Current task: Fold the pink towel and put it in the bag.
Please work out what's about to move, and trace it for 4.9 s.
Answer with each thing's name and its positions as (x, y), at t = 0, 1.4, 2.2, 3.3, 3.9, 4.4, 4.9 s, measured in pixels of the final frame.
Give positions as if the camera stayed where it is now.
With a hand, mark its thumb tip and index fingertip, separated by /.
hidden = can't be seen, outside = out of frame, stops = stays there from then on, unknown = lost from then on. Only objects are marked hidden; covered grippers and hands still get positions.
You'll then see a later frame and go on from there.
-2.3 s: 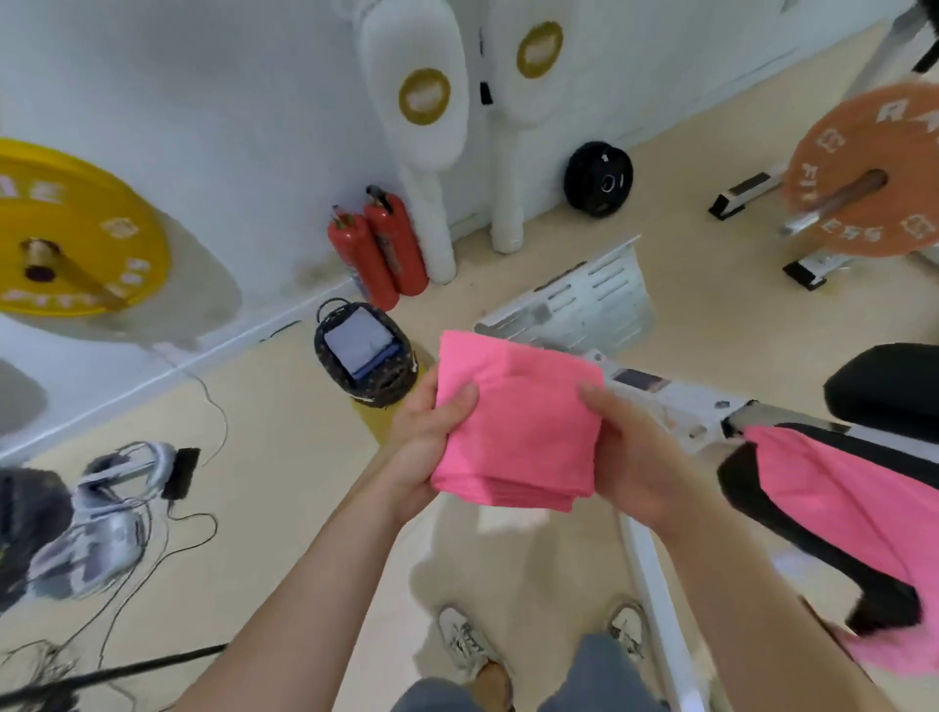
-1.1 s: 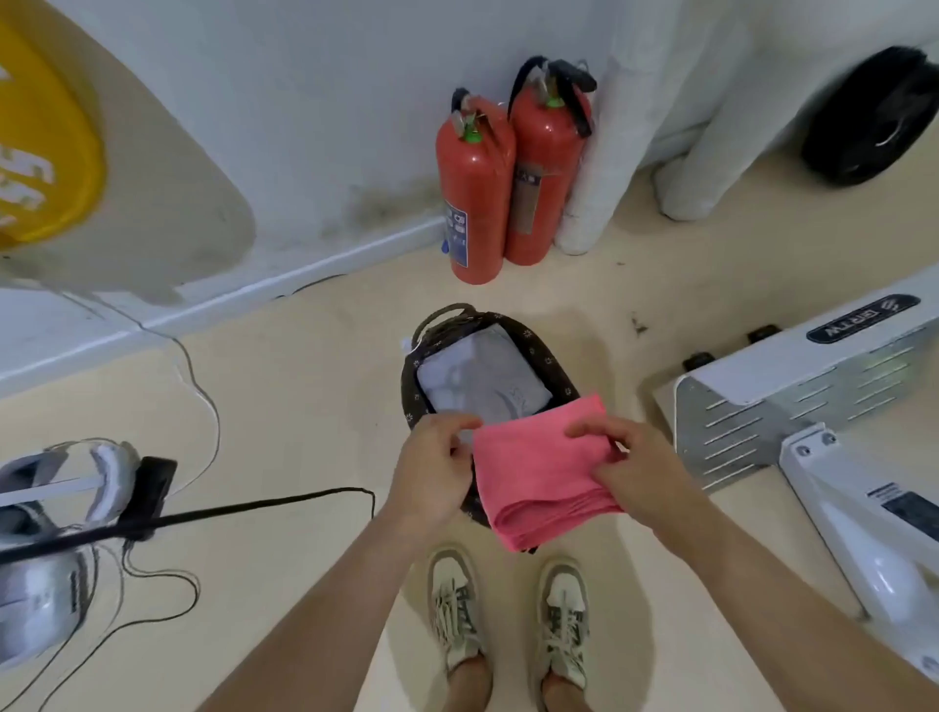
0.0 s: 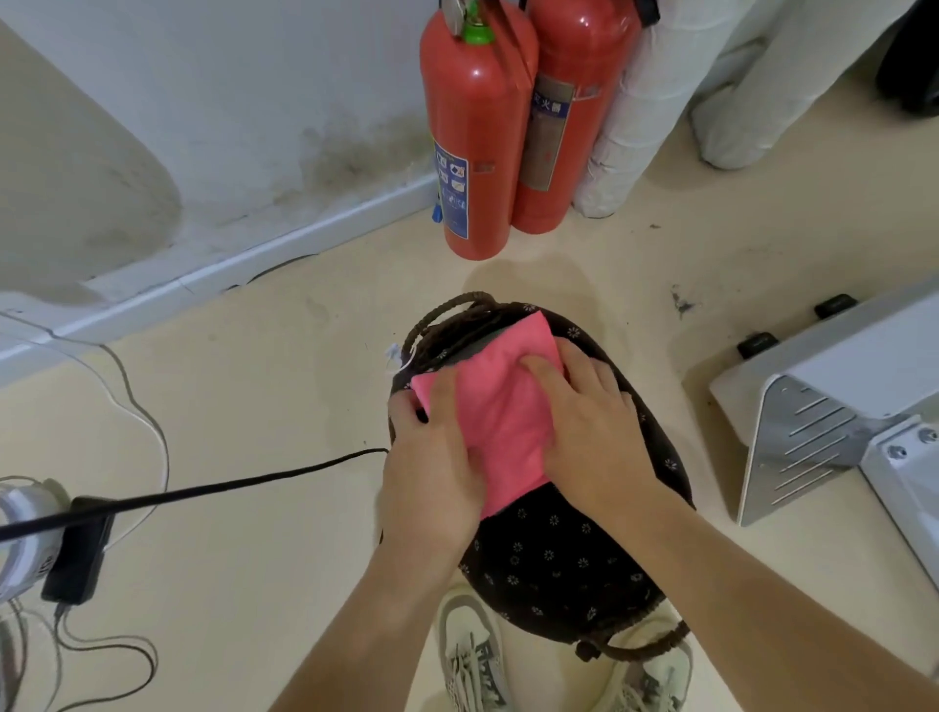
pink towel: (496, 411) (501, 395) (520, 421) stops
left hand: (457, 441)/(458, 358) (518, 475)/(529, 396) (675, 644)/(715, 574) unknown
right hand: (558, 421)/(527, 358) (564, 452)/(539, 397) outside unknown

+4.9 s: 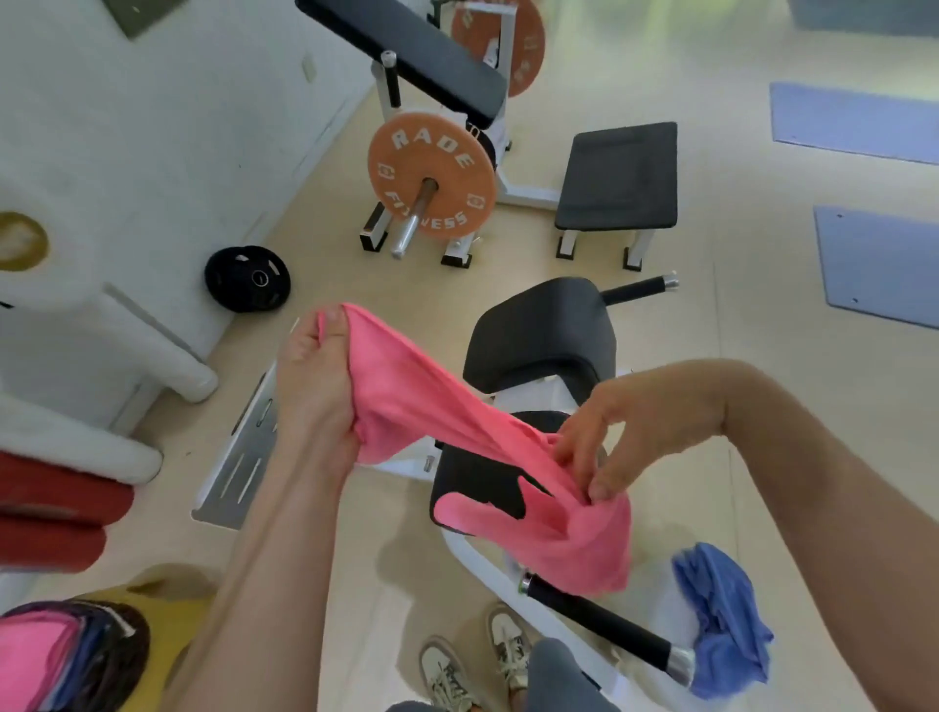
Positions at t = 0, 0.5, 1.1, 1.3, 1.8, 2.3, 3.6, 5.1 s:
pink towel: (484, 437) (484, 362) (532, 378) (532, 444) (547, 482) (561, 488) (554, 469) (509, 523)
left hand: (328, 301)/(357, 321) (457, 194)/(487, 236) (425, 374)/(426, 396) (434, 458)/(434, 488) (529, 486)/(525, 436) (453, 482)/(463, 493) (497, 470)/(503, 435) (514, 434)/(519, 417)
right hand: (578, 503)/(561, 507) (519, 418)/(518, 421) (630, 426)/(640, 432) (614, 485)/(637, 508) (563, 495)/(558, 500) (625, 412)/(626, 406) (584, 466)/(586, 437) (528, 440)/(505, 438)

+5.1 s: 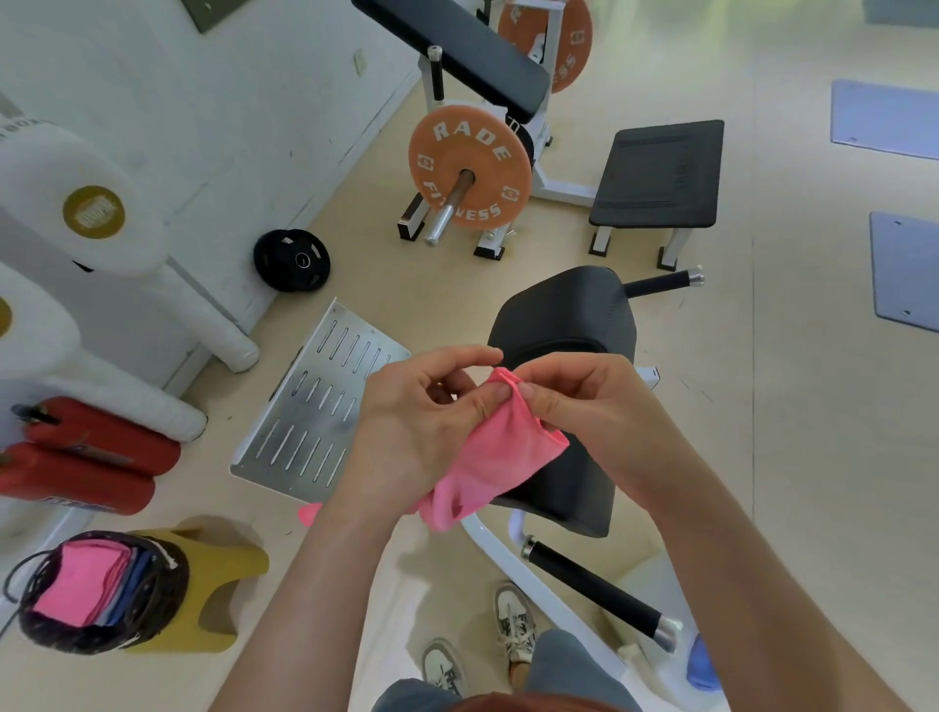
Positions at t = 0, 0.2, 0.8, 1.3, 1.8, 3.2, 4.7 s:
pink towel: (496, 452) (501, 461) (481, 429) (517, 378) (553, 375) (553, 449) (540, 531)
left hand: (506, 379)/(509, 361) (505, 382)/(514, 373) (352, 343)/(355, 331) (379, 324)/(385, 306) (417, 441)/(429, 431) (475, 497)/(467, 486) (422, 610)/(435, 599)
right hand: (519, 386)/(500, 384) (515, 396)/(501, 391) (649, 413)/(621, 415) (649, 298)/(620, 295) (687, 440)/(671, 401) (647, 505)/(639, 515) (642, 633)/(640, 623)

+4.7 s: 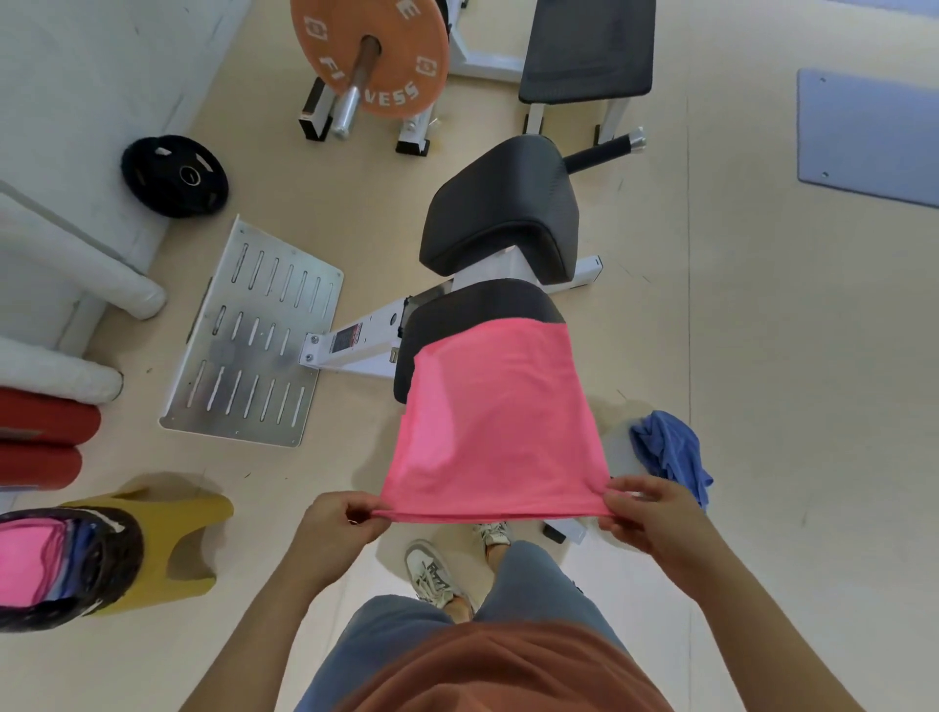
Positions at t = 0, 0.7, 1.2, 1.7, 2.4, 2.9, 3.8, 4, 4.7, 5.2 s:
pink towel: (499, 426) (486, 391) (474, 387) (471, 383) (490, 333) (429, 272) (502, 346) (517, 355) (497, 361) (490, 357)
left hand: (388, 522)/(399, 510) (361, 369)/(373, 371) (373, 345)/(381, 354) (355, 347)/(365, 354) (497, 310)/(493, 294) (369, 240)/(364, 225) (556, 397)/(556, 386) (580, 416)/(584, 405) (419, 385)/(410, 392) (407, 359)/(412, 364)
right hand: (606, 501)/(604, 492) (592, 363)/(586, 365) (565, 347)/(559, 355) (553, 344)/(544, 344) (481, 277)/(468, 283) (507, 254)/(525, 264) (612, 317)/(594, 312) (620, 321)/(604, 329) (527, 397)/(534, 369) (519, 405)/(524, 387)

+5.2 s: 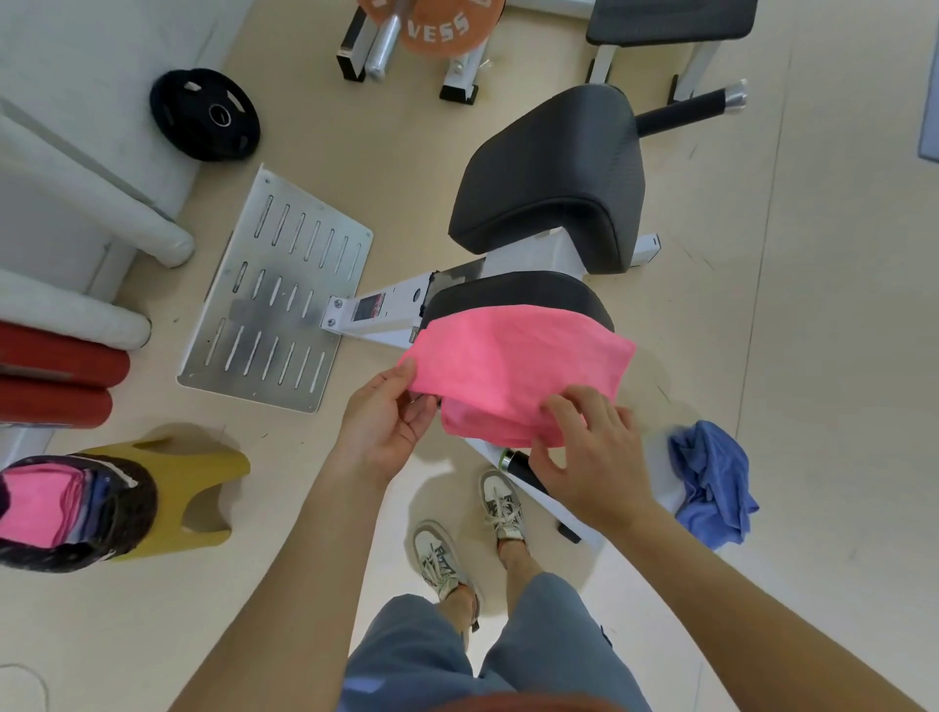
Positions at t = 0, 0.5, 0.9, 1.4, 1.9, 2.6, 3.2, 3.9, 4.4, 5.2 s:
pink towel: (516, 370) (514, 366) (511, 374) (522, 383) (525, 386) (526, 384) (534, 368) (463, 352) (488, 338) (379, 432)
left hand: (416, 363)/(422, 369) (424, 368)/(428, 363) (407, 390)/(411, 377) (426, 412)/(424, 408) (465, 326)/(460, 338) (458, 357)/(459, 382) (433, 330)/(397, 312) (462, 311)/(400, 198) (458, 376)/(431, 194) (372, 302)/(313, 233)
right hand: (545, 433)/(554, 410) (504, 424)/(518, 406) (586, 435)/(570, 429) (615, 470)/(602, 438) (617, 346)/(603, 364) (606, 355)/(599, 385) (668, 319)/(675, 350) (467, 297)/(452, 308) (468, 292)/(443, 266) (336, 359)/(289, 293)

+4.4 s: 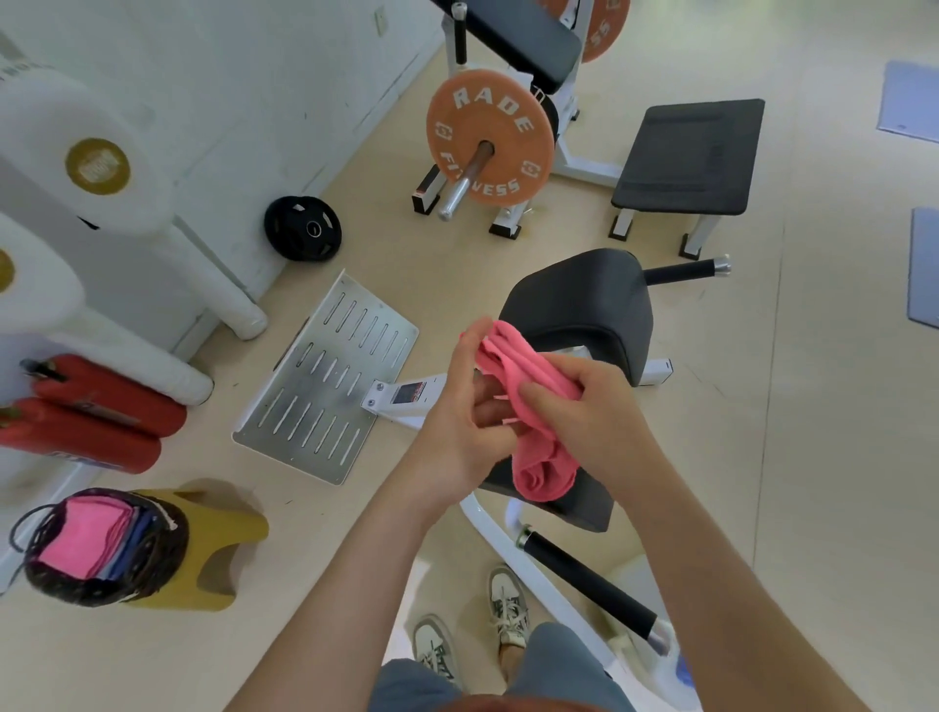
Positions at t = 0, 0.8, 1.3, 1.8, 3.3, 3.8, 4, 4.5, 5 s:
pink towel: (531, 411) (468, 454) (411, 403) (208, 482) (38, 548) (114, 541) (123, 542) (106, 553) (85, 548)
left hand: (511, 432)/(506, 323) (479, 378)/(449, 339) (367, 441)/(375, 442) (140, 498)/(177, 486) (22, 592)/outside (113, 575)/(112, 556) (131, 580)/(127, 561) (72, 580)/(58, 559) (68, 576)/(54, 567)
right hand: (521, 382)/(507, 364) (451, 407)/(428, 369) (439, 362)/(408, 331) (185, 403)/(165, 397) (60, 522)/(63, 517) (136, 527)/(121, 531) (119, 540)/(132, 522) (122, 532)/(125, 524) (109, 532)/(94, 530)

